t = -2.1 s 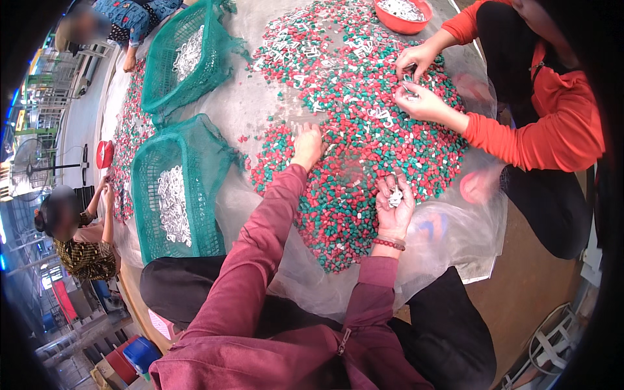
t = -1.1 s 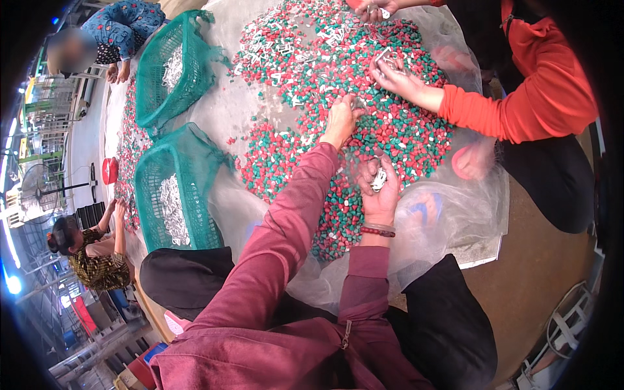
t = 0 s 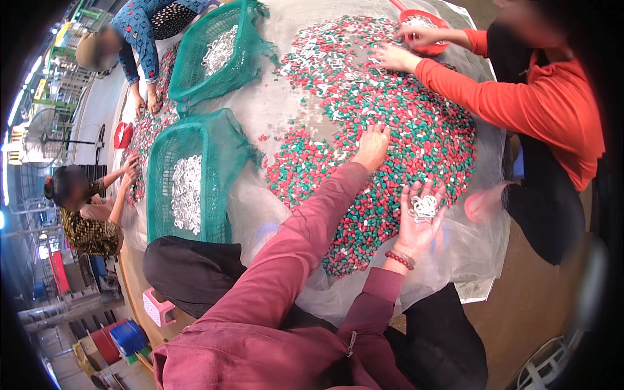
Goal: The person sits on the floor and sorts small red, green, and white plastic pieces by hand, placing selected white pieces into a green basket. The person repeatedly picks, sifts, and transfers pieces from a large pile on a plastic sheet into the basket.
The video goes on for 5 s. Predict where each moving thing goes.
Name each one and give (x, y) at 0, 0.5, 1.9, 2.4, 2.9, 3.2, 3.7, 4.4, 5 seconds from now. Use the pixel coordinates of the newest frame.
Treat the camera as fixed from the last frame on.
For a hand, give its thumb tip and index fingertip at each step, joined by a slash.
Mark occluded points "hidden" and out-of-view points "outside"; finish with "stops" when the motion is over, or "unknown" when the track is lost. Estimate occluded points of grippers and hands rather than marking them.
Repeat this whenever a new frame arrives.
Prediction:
pile of red and green pellets: (375, 146) (375, 146) (362, 145) (366, 135) (366, 155) stops
handful of silvery white pieces: (423, 207) (350, 181) hidden hidden hidden hidden hidden hidden hidden
handful of silvery white pieces: hidden hidden hidden hidden (342, 157) (354, 176) (364, 194) (362, 203) (367, 207)
left hand: (382, 141)/(386, 131) (269, 134)/(276, 125) (341, 124)/(327, 115) (349, 95)/(339, 81) (338, 162)/(342, 148) (346, 180)/(345, 167) (330, 175)/(327, 166) (320, 162)/(324, 165) (279, 151)/(287, 152)
right hand: (444, 206)/(441, 187) (359, 167)/(349, 154) (382, 146)/(394, 119) (353, 89)/(360, 73) (349, 165)/(348, 153) (354, 178)/(351, 174) (359, 201)/(369, 192) (363, 195)/(359, 192) (372, 195)/(366, 194)

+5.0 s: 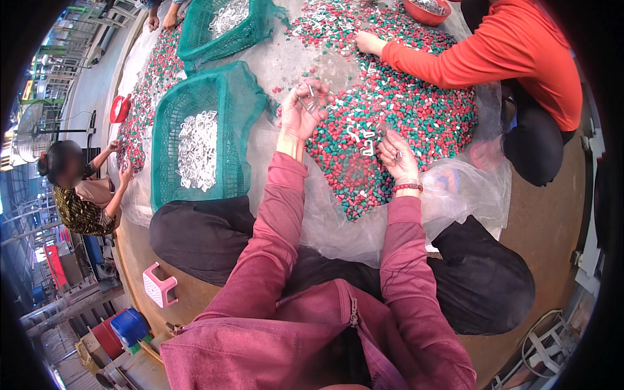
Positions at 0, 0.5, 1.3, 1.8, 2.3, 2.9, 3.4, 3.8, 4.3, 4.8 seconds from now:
handful of silvery white pieces: (386, 144) (406, 152) (402, 149) (396, 147) (404, 145) (379, 147) (397, 140) (339, 110) hidden hidden
left hand: (309, 84)/(316, 86) (351, 128)/(343, 124) (356, 115)/(338, 117) (358, 113)/(356, 114) (342, 93)/(349, 99) (315, 92)/(313, 96) (333, 106)/(321, 107) (321, 103)/(331, 97) (204, 138)/(206, 116) (360, 85)/(354, 79)
right hand: (391, 132)/(385, 132) (411, 132)/(405, 140) (408, 131)/(401, 134) (413, 133)/(397, 119) (421, 131)/(405, 116) (376, 147)/(380, 148) (404, 130)/(403, 122) (336, 90)/(343, 69) (386, 96)/(389, 87) (420, 125)/(430, 119)

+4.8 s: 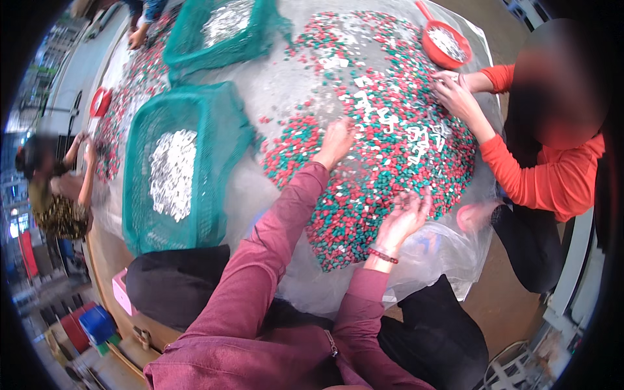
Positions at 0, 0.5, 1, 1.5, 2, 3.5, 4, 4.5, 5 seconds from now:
handful of silvery white pieces: hidden hidden (387, 161) (380, 184) (381, 194) (379, 186) (339, 186) hidden hidden
left hand: (358, 130)/(353, 120) (375, 115)/(375, 112) (372, 151)/(372, 142) (348, 153)/(347, 140) (345, 147)/(349, 155) (340, 130)/(342, 141) (311, 166)/(333, 158) (226, 157)/(235, 134) (379, 143)/(380, 115)
right hand: (415, 194)/(427, 186) (407, 156)/(443, 143) (381, 178)/(384, 162) (386, 178)/(379, 167) (381, 189)/(380, 180) (382, 176)/(384, 160) (337, 167)/(332, 149) (420, 159)/(406, 136) (420, 179)/(424, 168)

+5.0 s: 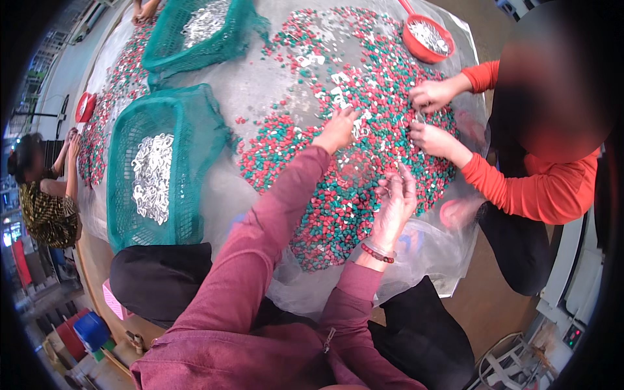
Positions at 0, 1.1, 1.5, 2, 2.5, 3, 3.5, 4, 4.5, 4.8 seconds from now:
pile of red and green pellets: (353, 144) (353, 144) (353, 144) (353, 144) (353, 144) (351, 143) (338, 139) (339, 143) (337, 148) (341, 143)
handful of silvery white pieces: hidden (299, 150) (290, 128) (283, 141) (153, 143) hidden hidden hidden hidden hidden
left hand: (357, 140)/(358, 112) (297, 151)/(299, 140) (296, 133)/(291, 131) (278, 134)/(286, 138) (166, 149)/(158, 127) (314, 172)/(313, 155) (298, 100)/(301, 86) (319, 144)/(328, 130) (311, 209)/(333, 209) (304, 129)/(319, 113)
right hand: (397, 175)/(401, 164) (336, 165)/(339, 161) (369, 164)/(364, 156) (358, 161)/(357, 153) (348, 143)/(353, 128) (318, 181)/(328, 155) (332, 152)/(320, 128) (320, 214)/(299, 204) (351, 243)/(338, 235) (355, 197)/(339, 182)

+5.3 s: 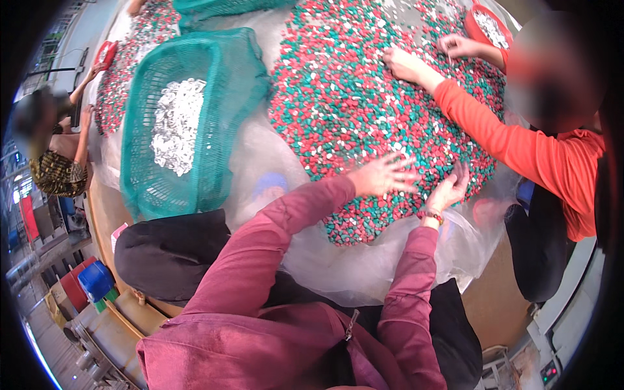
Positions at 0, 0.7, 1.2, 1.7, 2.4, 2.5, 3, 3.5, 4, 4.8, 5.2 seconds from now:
pile of red and green pellets: (382, 113) (384, 123) (387, 128) (387, 123) (384, 135) (385, 133) (387, 128) (385, 129) (383, 114) (398, 111) (397, 128)
left hand: (394, 184)/(418, 188) (360, 195)/(372, 195) (369, 135)/(378, 129) (369, 176)/(378, 162) (356, 177)/(364, 168) (358, 179)/(364, 172) (349, 181)/(360, 168) (346, 177)/(353, 167) (347, 187)/(347, 175) (307, 131)/(319, 129) (156, 115)/(160, 114)
right hand: (453, 173)/(463, 160) (416, 137)/(411, 128) (377, 185)/(387, 162) (379, 185)/(375, 179) (450, 181)/(465, 174) (443, 176)/(462, 173) (373, 144)/(390, 126) (478, 172)/(486, 168) (494, 150)/(499, 148) (351, 151)/(364, 129) (460, 170)/(476, 166)

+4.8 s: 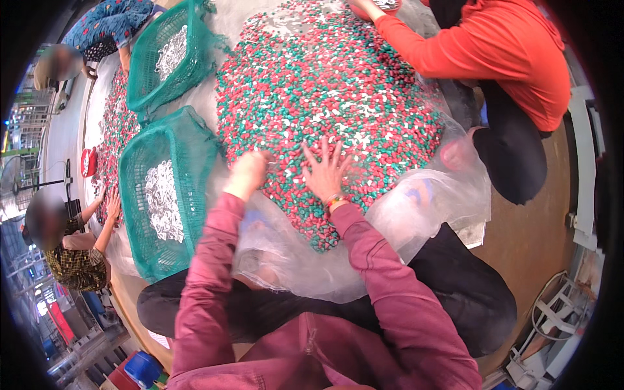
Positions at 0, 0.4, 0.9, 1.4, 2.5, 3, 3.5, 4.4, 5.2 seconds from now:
pile of red and green pellets: (324, 115) (328, 129) (325, 123) (318, 127) stops
handful of silvery white pieces: hidden hidden hidden hidden (330, 136) (321, 134) (303, 145) (333, 147) (68, 211)
left hand: (259, 166)/(268, 161) (143, 195)/(146, 193) (246, 158)/(254, 146) (327, 119)/(335, 114) (328, 144)/(333, 132) (329, 143)/(324, 138) (303, 134)/(314, 133) (326, 146)/(334, 139) (61, 205)/(70, 199)
right hand: (305, 167)/(305, 144) (408, 132)/(421, 121) (363, 153)/(370, 134) (390, 144)/(392, 142) unknown

